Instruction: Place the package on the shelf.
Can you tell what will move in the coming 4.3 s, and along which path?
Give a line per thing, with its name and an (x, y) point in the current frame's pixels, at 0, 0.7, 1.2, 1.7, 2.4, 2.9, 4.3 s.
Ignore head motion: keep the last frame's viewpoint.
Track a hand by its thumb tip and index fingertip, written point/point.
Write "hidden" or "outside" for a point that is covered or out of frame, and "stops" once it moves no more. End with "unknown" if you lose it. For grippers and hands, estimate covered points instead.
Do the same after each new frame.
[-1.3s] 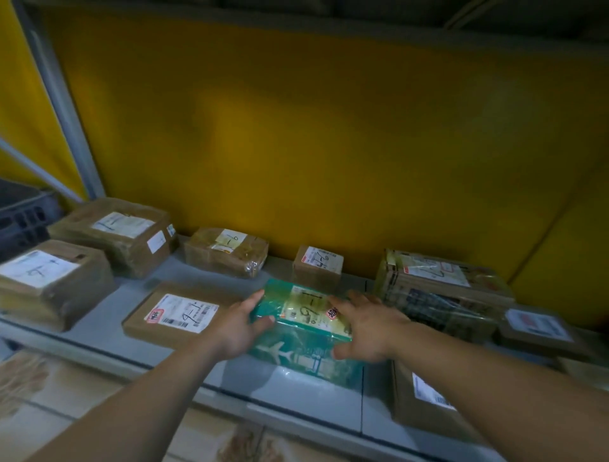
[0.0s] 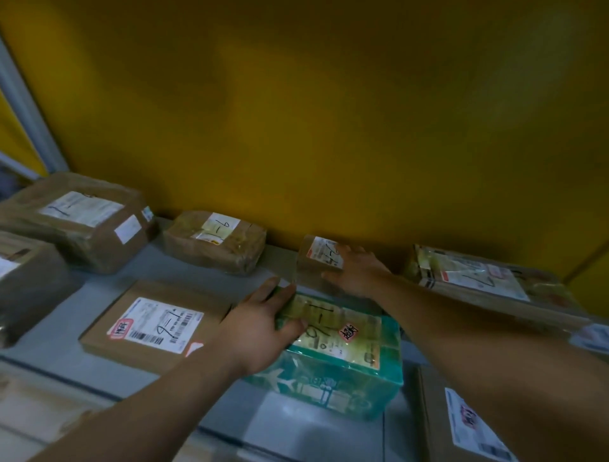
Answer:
green box with airplane print: (328, 351) (334, 353) (334, 353) (334, 353) (334, 353) (334, 353) (338, 343)
taped brown cardboard box with white label: (24, 284) (24, 284) (24, 284) (24, 284) (24, 284) outside hidden
left hand: (306, 316)/(295, 276) (224, 332)/(200, 301) (223, 334)/(201, 302) (180, 326)/(159, 291) (106, 288)/(94, 254) (8, 297)/(12, 249) (290, 295)/(292, 273)
right hand: (319, 270)/(336, 239) (337, 278)/(329, 255) (325, 280)/(325, 258) (266, 256)/(273, 231) (212, 270)/(227, 238) (217, 266)/(228, 233) (338, 297)/(365, 289)

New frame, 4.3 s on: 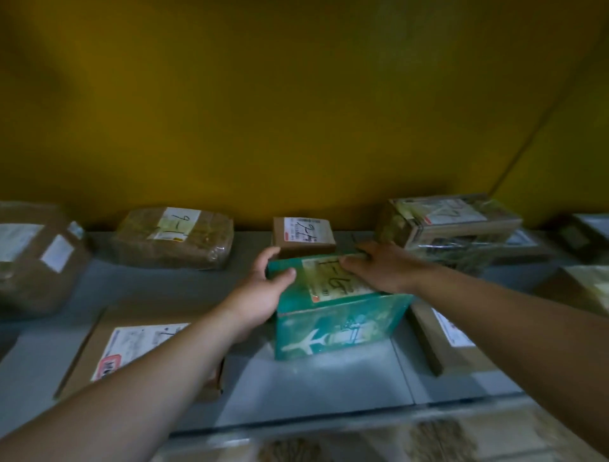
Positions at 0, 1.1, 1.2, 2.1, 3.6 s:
green box with airplane print: (335, 303) (318, 315) (318, 315) (318, 315) hidden
left hand: (294, 269)/(287, 248) (203, 287)/(194, 248) (147, 295)/(139, 254) outside outside
right hand: (337, 258)/(353, 246) (286, 262)/(318, 234) (226, 263)/(273, 240) (77, 345)/(117, 300) outside

